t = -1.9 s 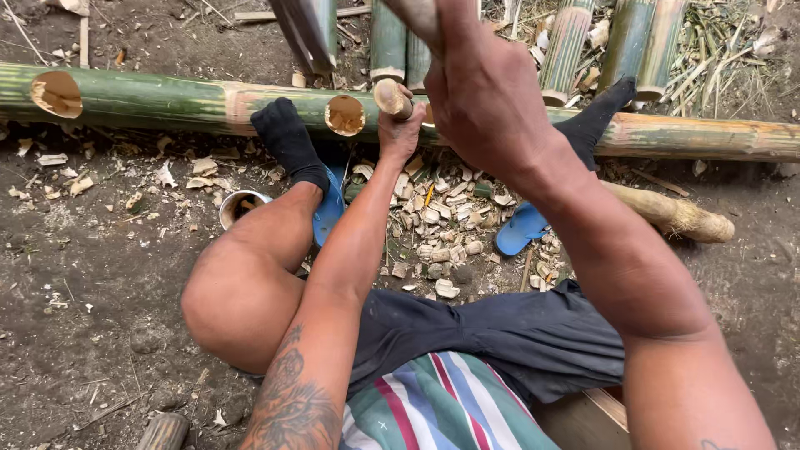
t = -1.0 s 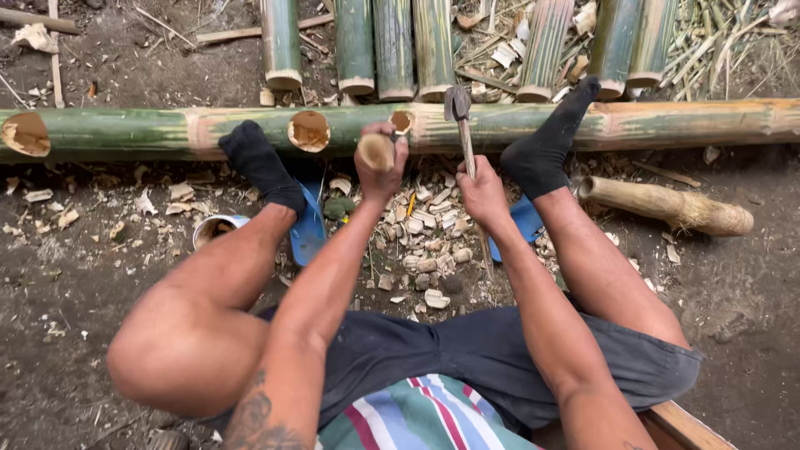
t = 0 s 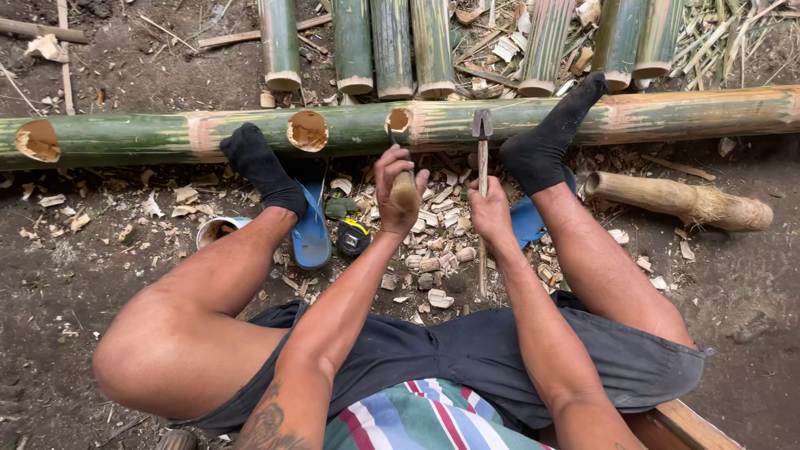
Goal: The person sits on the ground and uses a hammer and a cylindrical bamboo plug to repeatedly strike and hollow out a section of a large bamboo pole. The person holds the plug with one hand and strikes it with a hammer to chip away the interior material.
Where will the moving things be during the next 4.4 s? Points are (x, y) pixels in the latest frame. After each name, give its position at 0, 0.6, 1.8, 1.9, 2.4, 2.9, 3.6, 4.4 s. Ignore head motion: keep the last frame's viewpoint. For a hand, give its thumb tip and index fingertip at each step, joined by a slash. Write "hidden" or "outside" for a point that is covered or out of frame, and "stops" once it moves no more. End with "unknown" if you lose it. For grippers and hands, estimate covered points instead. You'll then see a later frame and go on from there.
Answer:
claw hammer with wooden handle: (482, 165) (522, 167) (640, 153) (725, 178) (667, 160) (496, 145) (475, 126) (501, 67)
chisel with round wooden handle (plug): (402, 190) (440, 70) (472, 111) (471, 119) (467, 113) (458, 108) (392, 61) (399, 60)
left hand: (420, 160)/(406, 151) (464, 84)/(447, 41) (468, 140)/(485, 107) (472, 136)/(483, 108) (466, 142)/(480, 109) (462, 133)/(469, 95) (412, 47)/(398, 20) (420, 59)/(409, 31)
right hand: (471, 191)/(474, 188) (502, 190)/(506, 183) (606, 156)/(613, 155) (657, 158)/(672, 158) (599, 158)/(609, 152) (495, 174)/(500, 165) (469, 142)/(472, 131) (481, 27)/(481, 35)

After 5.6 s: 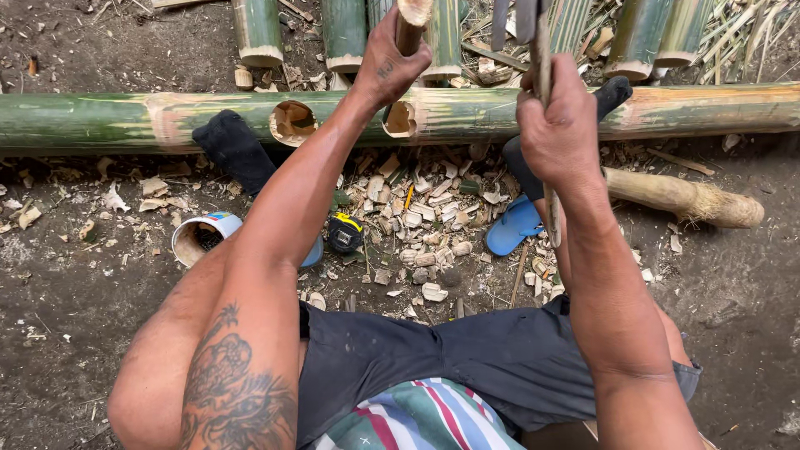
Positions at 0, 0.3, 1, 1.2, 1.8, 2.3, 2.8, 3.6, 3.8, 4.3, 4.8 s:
claw hammer with wooden handle: (540, 69) (468, 71) (493, 60) (436, 117) (518, 105) (502, 61) (486, 60) (494, 127) (487, 121) (478, 109) (428, 114)
chisel with round wooden handle (plug): (406, 37) (408, 48) (402, 62) (397, 105) (413, 67) (394, 72) (393, 83) (390, 72) (373, 85) (376, 78) (389, 101)
left hand: (427, 47)/(419, 7) (433, 62)/(429, 16) (415, 75)/(416, 53) (419, 90)/(418, 47) (437, 75)/(420, 36) (419, 81)/(401, 48) (415, 90)/(398, 62) (416, 80)/(390, 49) (400, 87)/(378, 66) (400, 82)/(379, 59) (415, 92)/(396, 69)
right hand: (537, 98)/(539, 90) (491, 103)/(492, 77) (486, 96)/(497, 69) (449, 136)/(459, 121) (512, 138)/(517, 129) (507, 108)/(512, 102) (488, 114)/(492, 98) (495, 164)/(501, 154) (490, 159)/(500, 146) (488, 149)/(494, 127) (456, 137)/(460, 120)

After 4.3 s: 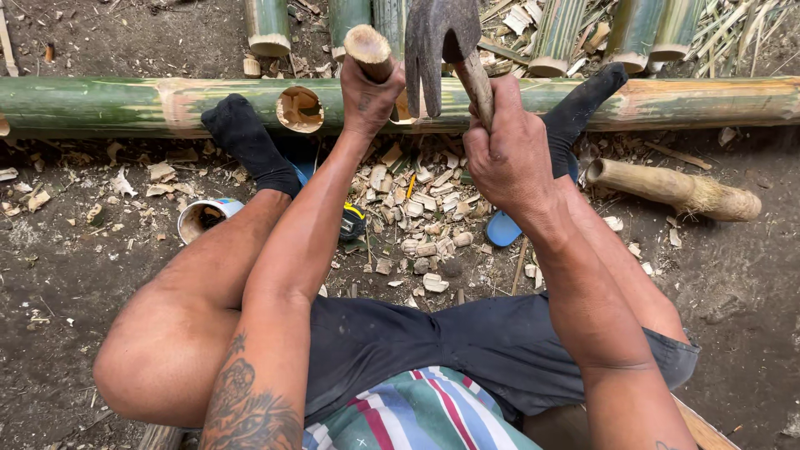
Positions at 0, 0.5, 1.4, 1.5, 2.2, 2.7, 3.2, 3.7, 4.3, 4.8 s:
claw hammer with wooden handle: (471, 77) (424, 90) (426, 111) (443, 108) (520, 144) (559, 141) (589, 118) (612, 124) (746, 157) (714, 152)
chisel with round wooden handle (plug): (375, 64) (387, 85) (388, 98) (390, 76) (460, 27) (451, 25) (478, 63) (477, 88) (474, 86) (482, 78)
left hand: (398, 67)/(378, 45) (413, 75)/(394, 53) (418, 95)/(403, 67) (415, 97)/(396, 64) (484, 47)/outside (473, 42)/(463, 1) (485, 91)/(490, 57) (473, 110)/(486, 75) (467, 110)/(481, 72) (468, 104)/(478, 73)
right hand: (481, 118)/(486, 94) (452, 113)/(456, 95) (441, 139)/(450, 116) (453, 141)/(464, 131) (509, 169)/(510, 163) (538, 159)/(543, 153) (562, 137)/(569, 133) (587, 158)/(595, 149) (635, 145)/(658, 135) (581, 150)/(589, 146)

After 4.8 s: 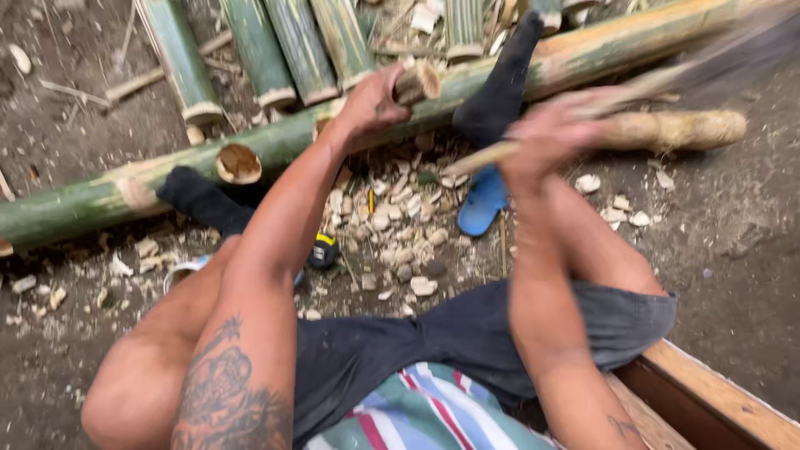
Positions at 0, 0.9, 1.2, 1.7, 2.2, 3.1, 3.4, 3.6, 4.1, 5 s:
claw hammer with wooden handle: (638, 90) (438, 126) (434, 139) (455, 149) (535, 100) (506, 82) (416, 130) (454, 118) (431, 155) (513, 138)
chisel with round wooden handle (plug): (410, 85) (396, 95) (338, 109) (329, 56) (357, 70) (375, 89) (368, 110) (376, 112) (342, 170) (398, 94)
left hand: (404, 112)/(405, 81) (396, 125)/(396, 102) (361, 106)/(339, 77) (366, 64)/(338, 28) (386, 86)/(365, 52) (393, 117)/(386, 88) (384, 126)/(385, 92) (382, 127)/(382, 94) (354, 175)/(351, 147) (410, 117)/(408, 74)
right hand: (511, 125)/(518, 119) (437, 157)/(447, 140) (430, 172)/(433, 163) (448, 179)/(450, 173) (498, 116)/(505, 100) (488, 110)/(485, 106) (411, 152)/(416, 134) (431, 155)/(434, 145) (426, 185)/(427, 178) (489, 164)/(494, 156)

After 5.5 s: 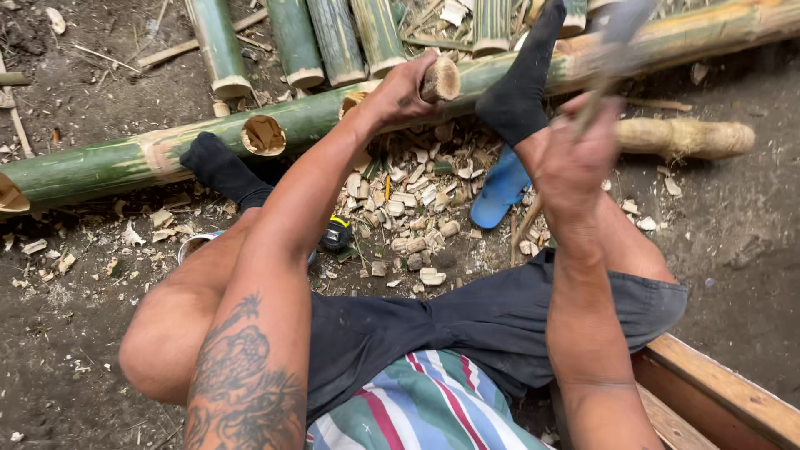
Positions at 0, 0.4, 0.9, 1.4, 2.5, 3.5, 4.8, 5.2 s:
claw hammer with wooden handle: (592, 100) (522, 103) (540, 110) (506, 108) (441, 63) hidden (361, 8) (410, 80)
chisel with round wooden handle (plug): (431, 84) (429, 94) (425, 107) (417, 105) (336, 35) (338, 19) (355, 55) (342, 77)
left hand: (441, 118)/(448, 76) (439, 115)/(443, 74) (432, 124)/(440, 85) (415, 128)/(426, 81) (352, 10)/outside (357, 12)/(332, 7) (376, 44)/(358, 38) (364, 69)/(318, 65)
right hand: (556, 137)/(562, 125) (507, 143)/(518, 131) (510, 138)/(520, 127) (478, 146)/(482, 138) (444, 90)/(449, 63) outside (400, 62)/(400, 35) (430, 110)/(436, 93)

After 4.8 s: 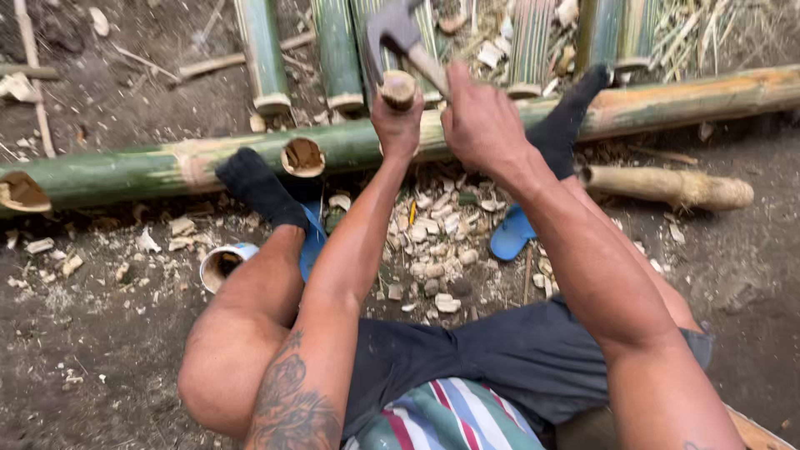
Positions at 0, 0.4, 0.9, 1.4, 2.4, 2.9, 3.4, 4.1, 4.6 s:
claw hammer with wooden handle: (425, 63) (461, 132) (486, 123) (504, 73) (453, 89) (468, 145) (501, 147) (470, 151) (461, 155)
chisel with round wooden handle (plug): (398, 96) (381, 114) (390, 81) (400, 94) (415, 115) (369, 93) (394, 112) (409, 128) (403, 143)
left hand: (419, 88)/(402, 80) (404, 109)/(358, 100) (415, 73)/(382, 50) (420, 88)/(389, 63) (432, 124)/(404, 98) (394, 94)/(368, 80) (418, 104)/(405, 92) (441, 144)/(430, 118) (435, 138)/(433, 128)
right hand: (455, 116)/(459, 91) (477, 162)/(484, 147) (487, 154)/(494, 141) (510, 115)/(516, 108) (479, 137)/(485, 113) (474, 183)/(481, 169) (507, 178)/(510, 167) (482, 166)/(493, 153) (479, 168)/(490, 156)

